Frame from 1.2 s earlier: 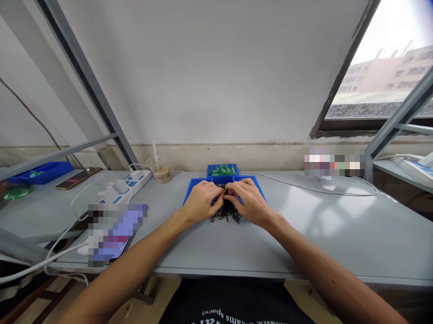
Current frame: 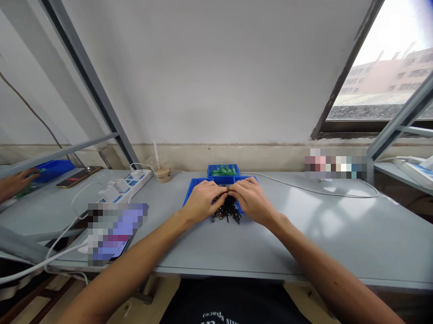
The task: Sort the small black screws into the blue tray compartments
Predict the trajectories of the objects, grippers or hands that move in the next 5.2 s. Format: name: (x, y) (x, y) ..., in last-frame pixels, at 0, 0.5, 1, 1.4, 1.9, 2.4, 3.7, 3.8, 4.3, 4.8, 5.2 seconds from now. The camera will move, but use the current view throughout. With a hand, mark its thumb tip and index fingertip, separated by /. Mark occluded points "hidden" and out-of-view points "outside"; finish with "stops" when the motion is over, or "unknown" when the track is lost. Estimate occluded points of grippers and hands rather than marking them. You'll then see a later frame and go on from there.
left hand: (227, 195)/(229, 193) (232, 204)/(233, 203) (237, 224)/(241, 224) (235, 220)/(239, 221) (236, 219)/(238, 220) (238, 220)/(236, 220) (224, 189)/(225, 189) (225, 190)/(226, 188) (227, 192)/(228, 192) stops
right hand: (231, 189)/(231, 194) (247, 179)/(246, 180) (242, 184)/(242, 186) (241, 185)/(241, 187) (241, 186)/(241, 188) (241, 187)/(241, 188) (234, 189)/(231, 191) (234, 189)/(230, 192) (233, 190)/(234, 195) (234, 189)/(233, 193) (232, 192)/(230, 190)

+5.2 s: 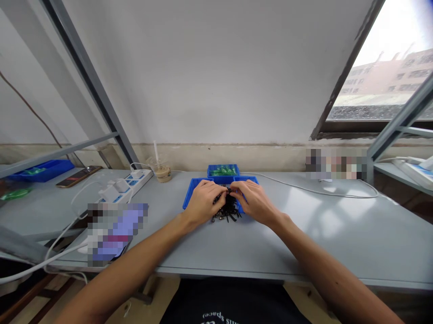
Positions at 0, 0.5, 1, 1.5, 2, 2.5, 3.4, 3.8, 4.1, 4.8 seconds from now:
left hand: (226, 193)/(228, 193) (226, 194)/(228, 193) (227, 194)/(229, 194) (227, 195)/(228, 196) (228, 195)/(229, 197) (228, 196)/(229, 198) (230, 197)/(229, 200) (230, 197)/(231, 196) (229, 197)/(231, 197) (236, 221)/(236, 220)
right hand: (232, 192)/(229, 190) (231, 192)/(231, 192) (231, 191)/(232, 195) (230, 193)/(230, 195) (231, 193)/(230, 195) (230, 193)/(231, 197) (231, 194)/(234, 201) (234, 192)/(234, 196) (242, 184)/(241, 188) (245, 177)/(245, 179)

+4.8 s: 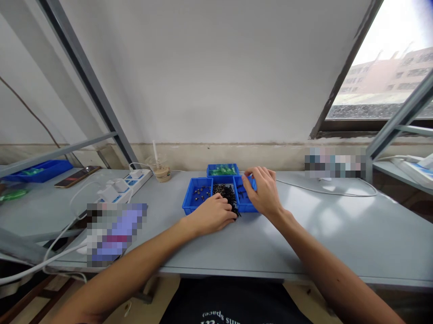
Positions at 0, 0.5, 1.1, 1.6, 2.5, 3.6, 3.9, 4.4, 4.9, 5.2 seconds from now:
left hand: (235, 221)/(235, 219) (236, 218)/(235, 218) (233, 200)/(231, 198) (229, 193)/(227, 189) (225, 192)/(228, 192) (225, 193)/(226, 195) stops
right hand: (244, 176)/(244, 178) (243, 178)/(243, 180) (233, 192)/(233, 197) (234, 189)/(232, 192) (235, 189)/(230, 194) (232, 189)/(231, 192) (231, 191)/(229, 190) stops

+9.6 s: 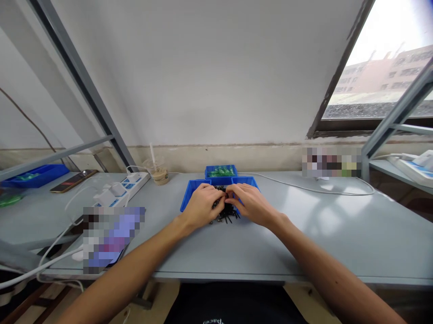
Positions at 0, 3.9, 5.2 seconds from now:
left hand: (225, 198)/(225, 202) (224, 223)/(220, 222) (222, 200)/(227, 200)

